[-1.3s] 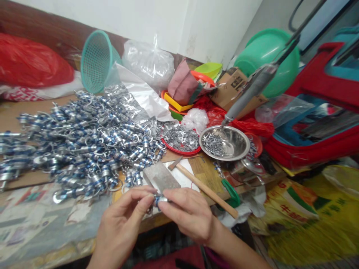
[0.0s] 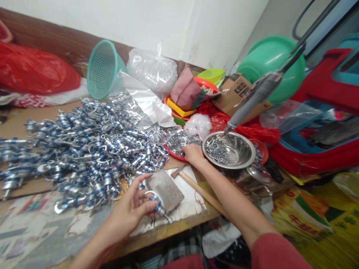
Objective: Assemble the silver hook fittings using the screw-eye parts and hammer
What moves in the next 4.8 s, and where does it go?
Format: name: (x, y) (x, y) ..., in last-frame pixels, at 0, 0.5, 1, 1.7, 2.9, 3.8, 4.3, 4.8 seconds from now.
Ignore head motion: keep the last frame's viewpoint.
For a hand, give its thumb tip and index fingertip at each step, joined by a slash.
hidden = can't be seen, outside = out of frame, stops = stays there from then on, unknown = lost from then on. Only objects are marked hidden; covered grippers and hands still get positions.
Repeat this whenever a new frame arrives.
left hand: (160, 198)/(151, 176) (156, 199)/(149, 175) (156, 199)/(149, 176) (157, 199)/(149, 176) (156, 201)/(158, 202) (158, 204)/(157, 185) (157, 207)/(160, 205) (157, 206)/(159, 202)
right hand: (183, 152)/(183, 152) (177, 159)/(174, 159) (164, 197)/(159, 202) (194, 188)/(192, 180) (187, 157)/(182, 157) (165, 196)/(159, 196) (169, 215)/(162, 205) (170, 210)/(160, 208)

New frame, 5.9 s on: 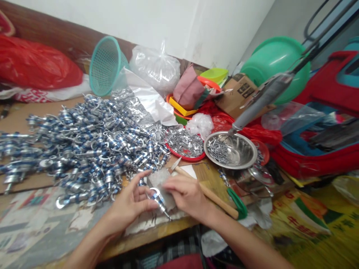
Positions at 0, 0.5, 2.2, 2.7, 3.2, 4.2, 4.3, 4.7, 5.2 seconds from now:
wooden-handled hammer: (204, 190) (204, 190) (205, 204) (200, 181) (207, 186) stops
silver and blue hook fitting: (159, 202) (158, 202) (156, 204) (73, 218) outside hidden hidden hidden hidden
silver and blue hook fitting: (70, 200) (70, 200) (70, 200) (70, 200) (51, 208) (164, 195) (164, 195) (168, 197) (160, 198)
right hand: (170, 184)/(162, 185) (164, 196)/(156, 200) (200, 204)/(189, 188) (193, 163)/(189, 160) (186, 148)/(184, 149) (173, 192)/(169, 194) (171, 200)/(168, 193) (180, 208)/(168, 206) (168, 200)/(166, 198)

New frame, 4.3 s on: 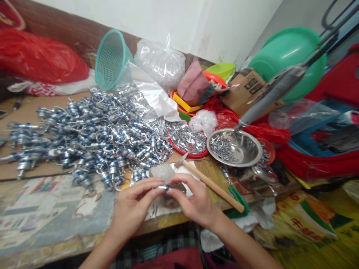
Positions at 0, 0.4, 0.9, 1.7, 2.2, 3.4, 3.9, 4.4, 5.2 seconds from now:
silver and blue hook fitting: (164, 188) (168, 189) (160, 190) (162, 194) (158, 194) (159, 197) stops
left hand: (160, 189)/(164, 185) (163, 188)/(165, 188) (164, 190)/(153, 168) stops
right hand: (171, 192)/(168, 185) (179, 201)/(168, 198) (168, 192)/(166, 191) (177, 167)/(173, 167) (165, 191)/(156, 190) (165, 187)/(159, 187) (161, 192)/(156, 190) (158, 190)/(155, 191) (200, 183)/(198, 174)

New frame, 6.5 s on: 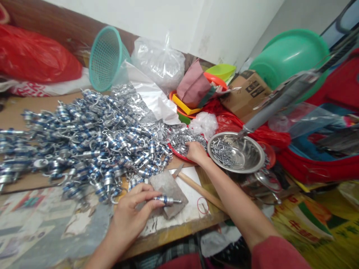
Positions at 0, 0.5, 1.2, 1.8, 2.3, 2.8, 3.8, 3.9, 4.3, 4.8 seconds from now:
wooden-handled hammer: (202, 191) (202, 191) (202, 191) (202, 191) (202, 191) (202, 191) (202, 194) (202, 193) (206, 217) (206, 225)
silver and blue hook fitting: (165, 200) (160, 199) (165, 207) (159, 206) (157, 204) (158, 204) stops
left hand: (161, 199)/(165, 196) (162, 201)/(162, 186) (162, 205)/(164, 210) (161, 203)/(154, 180) (158, 205)/(151, 176) (158, 207)/(153, 177) (158, 206)/(154, 178) stops
right hand: (188, 152)/(184, 146) (165, 202)/(160, 202) (180, 227)/(164, 224) (187, 158)/(182, 156) (191, 152)/(187, 145) (166, 198)/(156, 190) (191, 187)/(191, 178) (196, 191)/(196, 186) (199, 218)/(186, 198) (200, 225)/(183, 204)

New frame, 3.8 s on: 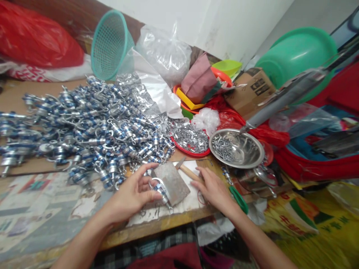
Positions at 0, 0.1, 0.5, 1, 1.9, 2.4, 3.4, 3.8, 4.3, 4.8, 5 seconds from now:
wooden-handled hammer: (204, 185) (204, 184) (210, 202) (210, 208) (215, 187) stops
silver and blue hook fitting: (162, 192) (162, 193) (165, 194) (165, 196) (169, 189) (174, 191) (174, 193) (167, 192) (168, 195) stops
left hand: (163, 193)/(158, 167) (163, 193)/(158, 167) (163, 193)/(158, 166) (164, 192)/(158, 166) (161, 186)/(161, 183) (164, 191)/(166, 176) (165, 191)/(165, 190) (166, 194)/(157, 171) (168, 191)/(162, 173) (162, 191)/(155, 172) (162, 192)/(155, 173)
right hand: (192, 179)/(192, 170) (197, 183)/(196, 178) (202, 205)/(191, 186) (202, 212)/(187, 192) (193, 149)/(189, 147) (175, 187)/(169, 185) (186, 207)/(173, 201) (174, 192)/(170, 190) (192, 145)/(187, 142) (187, 148)/(183, 147) (177, 177)/(170, 175)

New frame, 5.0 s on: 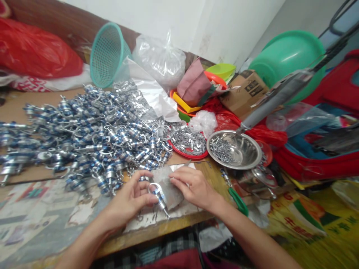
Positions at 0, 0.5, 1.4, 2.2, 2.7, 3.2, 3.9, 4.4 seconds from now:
wooden-handled hammer: (211, 190) (211, 190) (214, 195) (206, 185) (215, 197) stops
silver and blue hook fitting: (160, 199) (158, 201) (162, 202) (74, 216) (7, 226) stops
silver and blue hook fitting: hidden (76, 185) (76, 185) (76, 185) (68, 182) (93, 183) (160, 189) (164, 196)
right hand: (173, 180)/(166, 179) (157, 191)/(151, 188) (204, 192)/(197, 176) (201, 182)/(198, 173) (184, 147)/(183, 144) (190, 144)/(187, 142) (163, 187)/(165, 179) (173, 208)/(161, 208)

